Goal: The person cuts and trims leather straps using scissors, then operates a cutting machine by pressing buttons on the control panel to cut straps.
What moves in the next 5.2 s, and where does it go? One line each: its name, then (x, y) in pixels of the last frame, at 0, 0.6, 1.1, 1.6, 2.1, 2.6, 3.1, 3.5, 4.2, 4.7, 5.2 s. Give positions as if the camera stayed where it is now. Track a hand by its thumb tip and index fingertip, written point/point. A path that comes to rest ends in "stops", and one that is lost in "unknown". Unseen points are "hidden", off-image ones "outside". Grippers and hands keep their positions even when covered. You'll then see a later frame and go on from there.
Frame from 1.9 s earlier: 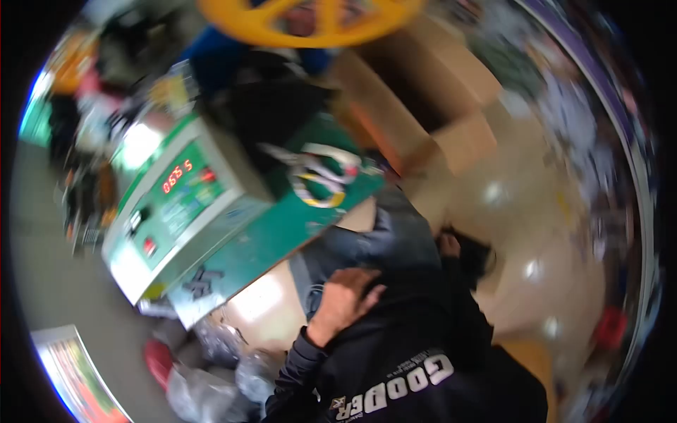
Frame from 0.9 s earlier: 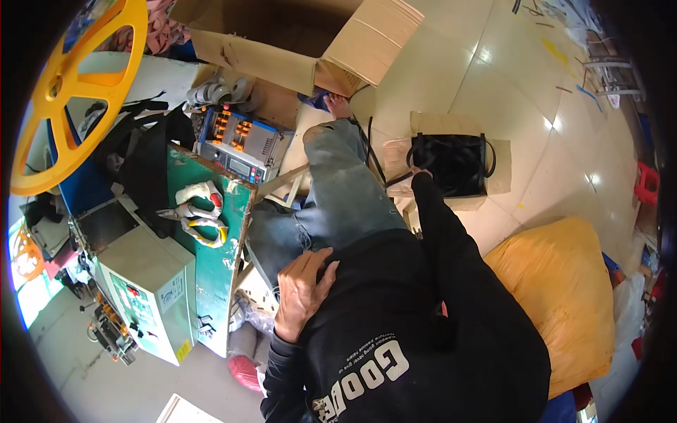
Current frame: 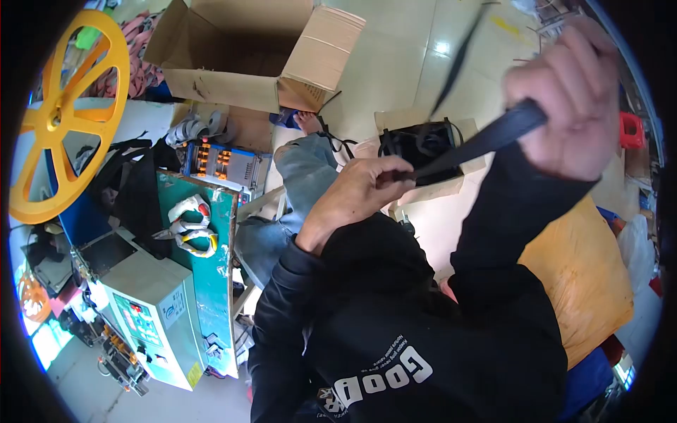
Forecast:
black leather straps: (481, 141) (378, 144) (325, 237) (300, 257) (356, 192) (302, 262) (291, 245) (400, 158) (341, 177) (313, 203) (272, 215)
left hand: (395, 187)/(400, 171) (178, 149)/(188, 147) (230, 197)/(226, 197) (259, 206)/(254, 203) (242, 207)/(237, 197) (292, 219)/(287, 199) (223, 235)/(211, 198) (255, 214)/(240, 183) (234, 197)/(223, 162) (296, 213)/(289, 170) (314, 214)/(307, 184)
right hand: (598, 44)/(610, 58) (607, 152)/(604, 145) (464, 140)/(461, 137) (357, 277)/(356, 284) (522, 191)/(513, 190) (333, 255)/(310, 207) (372, 268)/(369, 260) (522, 197)/(520, 181) (496, 189)/(485, 184) (394, 224)/(377, 208) (282, 216)/(276, 207)

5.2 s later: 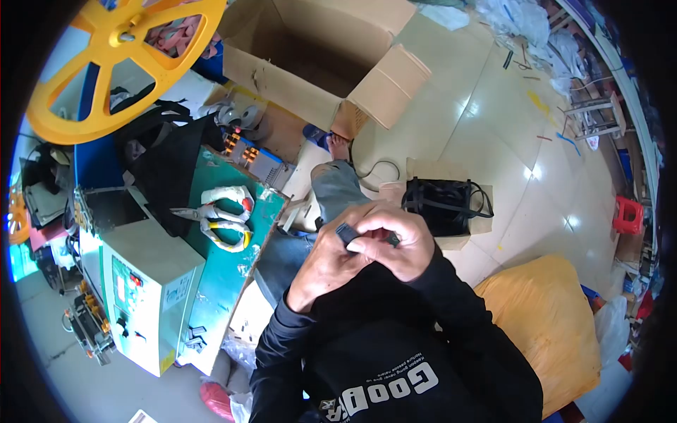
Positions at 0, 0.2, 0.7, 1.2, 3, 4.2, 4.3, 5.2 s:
black leather straps: (348, 235) (324, 216) (322, 175) (335, 179) hidden (292, 213) (293, 220) (182, 374)
left hand: (379, 244)/(382, 216) (334, 229)/(337, 216) (300, 188)/(299, 191) (301, 187)/(297, 204) unknown
right hand: (360, 239)/(357, 230) (346, 195)/(344, 186) (373, 177)/(371, 180) (366, 180)/(368, 185) unknown

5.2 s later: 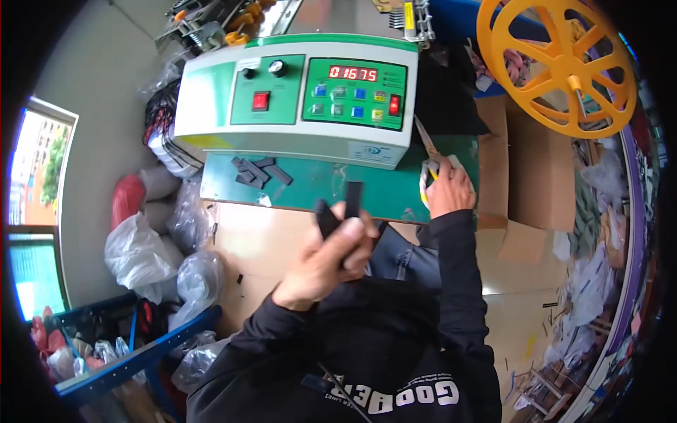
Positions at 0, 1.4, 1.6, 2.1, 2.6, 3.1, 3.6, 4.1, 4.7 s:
black leather straps: (341, 214) (445, 263) (443, 263) (438, 262) (425, 245) (413, 236) (415, 242) (410, 238) (416, 292)
scissors with wrapped handles: (434, 166) (451, 319) (451, 320) (458, 324) (461, 207) (445, 189) stops
left hand: (356, 222)/(370, 231) (442, 273)/(444, 261) (440, 273)/(442, 263) (440, 274)/(438, 267) (432, 252)/(419, 273) (422, 244)/(413, 263) (441, 252)/(431, 257) (436, 243)/(425, 254) (181, 174)/(186, 195)
right hand: (440, 185)/(449, 166) (431, 344)/(433, 309) (438, 344)/(432, 314) (449, 336)/(438, 314) (458, 224)/(475, 207) (432, 250)/(426, 230) (393, 297)/(399, 293) (403, 294)/(413, 290) (500, 317)/(505, 310)

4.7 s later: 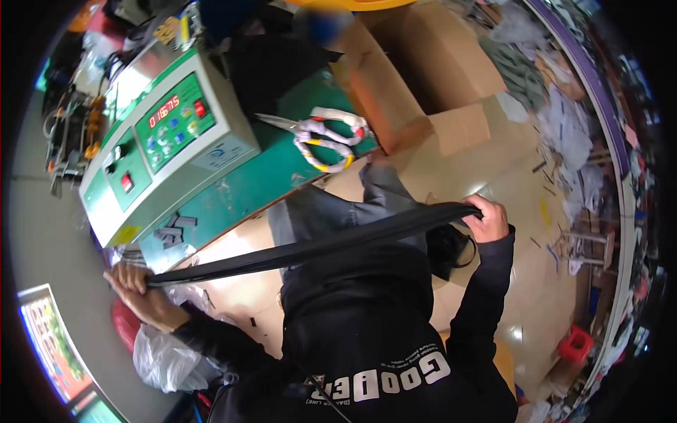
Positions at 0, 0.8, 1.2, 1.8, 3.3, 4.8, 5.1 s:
black leather straps: (317, 250) (444, 227) (402, 224) (403, 222) (314, 233) (364, 209) (360, 211)
scissors with wrapped handles: (317, 134) (317, 134) (317, 134) (317, 134) (325, 139) (409, 259) (407, 262)
left hand: (107, 273)/(118, 285) (347, 308)/(334, 226) (376, 248)/(388, 199) (356, 238)/(383, 204) (244, 205)/(268, 194) (355, 225)/(369, 193) (348, 226)/(365, 195)
right hand: (466, 214)/(465, 203) (476, 213)/(480, 202) (445, 228)/(449, 213) (447, 242)/(449, 221) (333, 151)/(338, 135) (402, 291)/(392, 251) (397, 289)/(388, 256)

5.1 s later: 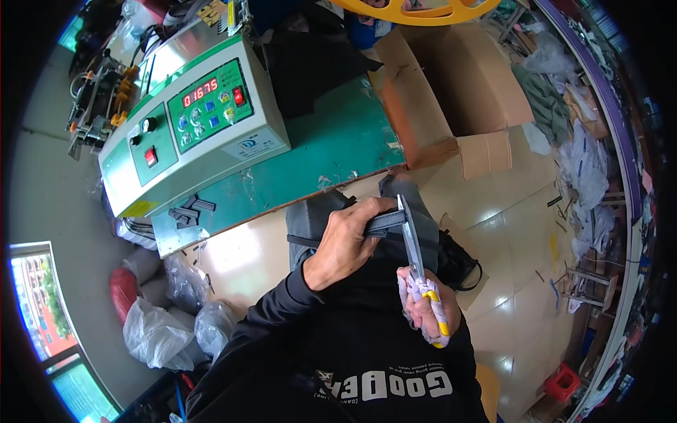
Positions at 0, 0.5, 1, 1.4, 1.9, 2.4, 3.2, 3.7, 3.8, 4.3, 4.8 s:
black leather straps: (385, 223) (374, 223) (326, 208) (281, 181) (315, 247) (361, 272) (383, 267) (395, 258) (393, 244) (358, 240) (292, 237)
scissors with wrapped handles: (420, 279) (408, 267) (374, 159) (337, 140) stops
left hand: (370, 236)/(392, 208) (364, 236)/(381, 210) (320, 189)/(321, 194) (290, 161)/(299, 197) (88, 210)/(94, 225) (179, 258)/(171, 215) (354, 274)/(386, 233) (370, 257)/(403, 227) (363, 251)/(392, 219) (376, 243)/(386, 236) (114, 185)/(124, 191)
right hand: (408, 304)/(404, 271) (400, 292)/(392, 263) (378, 176)/(387, 144) (315, 217)/(303, 179) (453, 271)/(457, 265) (446, 279)/(442, 271) (397, 282)/(407, 266) (410, 275)/(415, 264) (432, 270)/(432, 263) (353, 277)/(355, 231) (355, 263)/(362, 249)

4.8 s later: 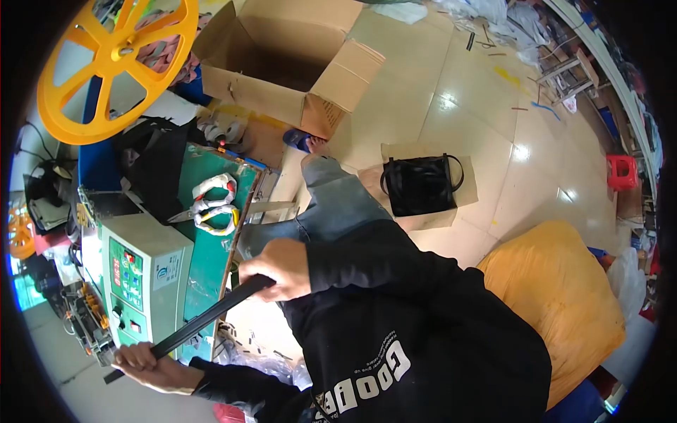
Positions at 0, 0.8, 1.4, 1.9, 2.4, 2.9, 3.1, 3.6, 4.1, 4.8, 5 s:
black leather straps: (206, 316) (244, 293) (152, 360) (136, 276) (98, 257) (64, 303) (75, 269) (76, 269) (41, 287) (74, 277) (73, 285)
left hand: (116, 364)/(122, 363) (119, 408)/(128, 409) (128, 364)/(136, 368) (138, 299)/(146, 291) (98, 297)/(114, 300) (89, 344)/(92, 333) (114, 352)/(111, 343) (131, 325)/(120, 328) (133, 318)/(118, 321) stops
right hand: (259, 298)/(253, 284) (340, 193)/(332, 167) (206, 361)/(188, 344) (149, 274)/(161, 258) (102, 215)/(112, 202) (59, 277)/(62, 262) (71, 258)/(75, 247) (68, 253)/(72, 243) (38, 283)/(39, 271) (68, 265)/(70, 259) (71, 278)/(73, 272)

